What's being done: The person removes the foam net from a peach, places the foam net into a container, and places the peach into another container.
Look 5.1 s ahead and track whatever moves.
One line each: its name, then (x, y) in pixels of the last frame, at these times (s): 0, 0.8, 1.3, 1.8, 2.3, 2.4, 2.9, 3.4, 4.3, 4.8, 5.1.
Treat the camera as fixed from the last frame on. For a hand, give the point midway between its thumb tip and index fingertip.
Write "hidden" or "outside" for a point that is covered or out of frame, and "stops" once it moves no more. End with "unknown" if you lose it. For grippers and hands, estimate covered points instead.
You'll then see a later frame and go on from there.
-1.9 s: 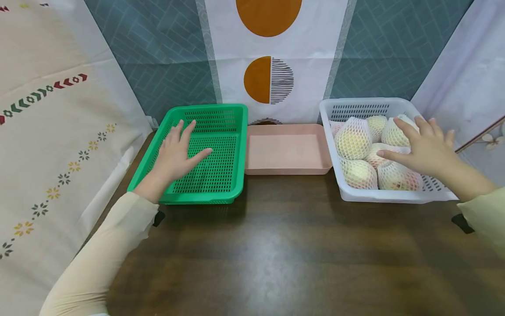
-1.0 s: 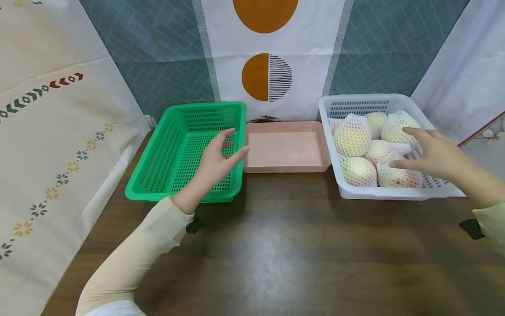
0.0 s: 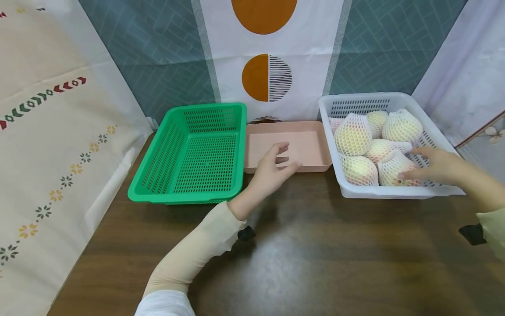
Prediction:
pink and yellow peach: (399, 174) (399, 174) (399, 174) (397, 172) (398, 173) (398, 173) (399, 173) (399, 172) (404, 167) (403, 163) (396, 161)
white foam net: (398, 170) (398, 170) (398, 170) (395, 170) (397, 170) (397, 171) (396, 170) (396, 170) (399, 165) (397, 161) (391, 159)
left hand: (292, 153) (325, 160) (336, 164) (338, 164) (338, 164) (337, 164) (338, 164) (337, 164) (335, 163) (336, 155) (343, 154)
right hand: (406, 164) (401, 170) (396, 170) (397, 171) (401, 171) (402, 172) (403, 173) (402, 173) (405, 163) (401, 159) (396, 157)

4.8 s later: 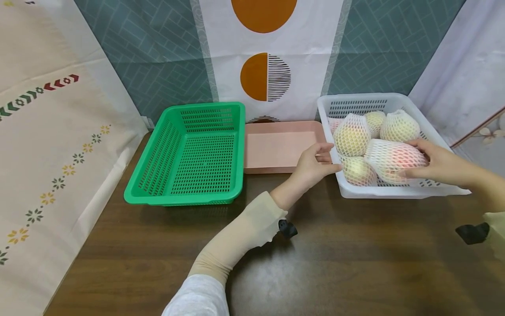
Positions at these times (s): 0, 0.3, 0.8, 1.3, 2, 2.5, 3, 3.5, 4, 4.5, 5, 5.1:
pink and yellow peach: (402, 163) (396, 162) (382, 163) (366, 163) (354, 162) (338, 168) (320, 181) (303, 200) (296, 209) (294, 211) (293, 214) (292, 215)
white foam net: (396, 162) (390, 160) (377, 162) (364, 162) (354, 161) (338, 167) (320, 180) (304, 199) (296, 208) (295, 211) (293, 213) (292, 214)
left hand: (336, 156) (343, 155) (352, 155) (347, 155) (337, 158) (321, 163) (303, 179) (288, 197) (282, 207) stops
right hand: (400, 159) (395, 157) (378, 159) (364, 160) (357, 159) (345, 165) (327, 178) (310, 197) (301, 207) stops

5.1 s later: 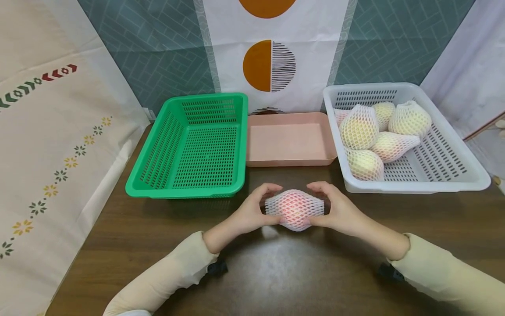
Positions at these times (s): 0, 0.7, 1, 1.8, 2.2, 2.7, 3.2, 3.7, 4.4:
left hand: (280, 203) (270, 205) (263, 212) (252, 223) (250, 224) (250, 223) (257, 213) (263, 209) (272, 207)
right hand: (306, 204) (308, 198) (304, 198) (291, 205) (288, 211) (289, 211) (293, 211) (298, 211) (304, 210)

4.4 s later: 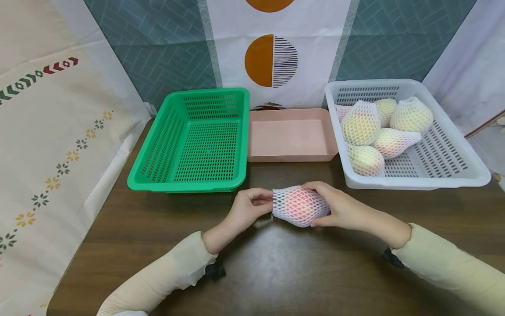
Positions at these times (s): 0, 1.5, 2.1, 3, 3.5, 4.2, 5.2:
pink and yellow peach: (303, 206) (298, 205) (297, 205) (296, 205) (292, 205) (283, 206) (272, 210)
left hand: (273, 201) (280, 205) (285, 204) (287, 204) (283, 205) (277, 204) (270, 209)
right hand: (305, 205) (310, 206) (311, 205) (312, 205) (313, 205) (317, 206) (321, 208)

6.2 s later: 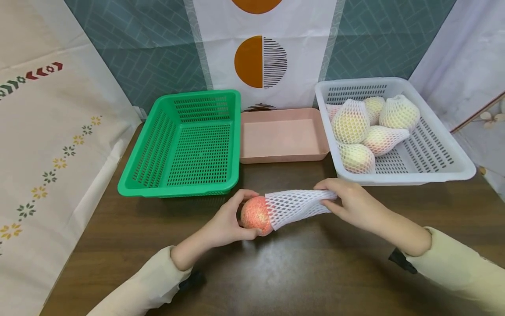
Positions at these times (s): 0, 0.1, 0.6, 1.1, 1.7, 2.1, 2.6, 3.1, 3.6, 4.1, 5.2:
pink and yellow peach: (259, 215) (259, 216) (252, 215) (241, 200) (220, 173) (197, 157) (188, 150) (188, 155) (189, 164) (193, 165) (217, 160)
white foam net: (297, 206) (297, 206) (295, 191) (294, 175) (288, 154) (278, 138) (268, 128) (264, 119) (263, 119) (261, 131) (265, 134)
left hand: (257, 214) (256, 215) (250, 216) (242, 203) (218, 173) (194, 149) (183, 141) (183, 148) (185, 158) (191, 162) (193, 155)
right hand: (317, 198) (317, 196) (316, 182) (315, 167) (309, 151) (300, 140) (283, 134) (275, 127) (271, 128) (269, 135) (271, 133)

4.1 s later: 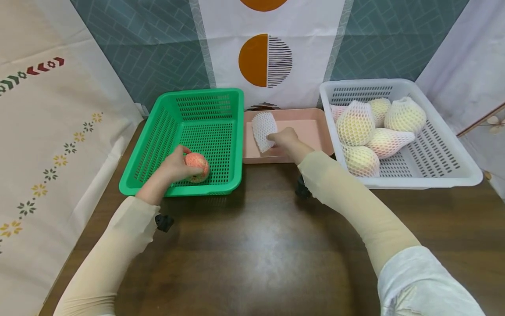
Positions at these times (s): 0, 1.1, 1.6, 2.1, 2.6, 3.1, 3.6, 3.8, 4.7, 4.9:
pink and yellow peach: (196, 167) (220, 161) stops
left hand: (193, 161) (194, 154) (203, 138) (232, 134) (260, 138) (295, 150) (312, 157) (317, 157) (336, 158) (338, 157)
right hand: (271, 136) (274, 133) (274, 126) (287, 118) (307, 111) (326, 105) (343, 107) (350, 109) (367, 114) (368, 115)

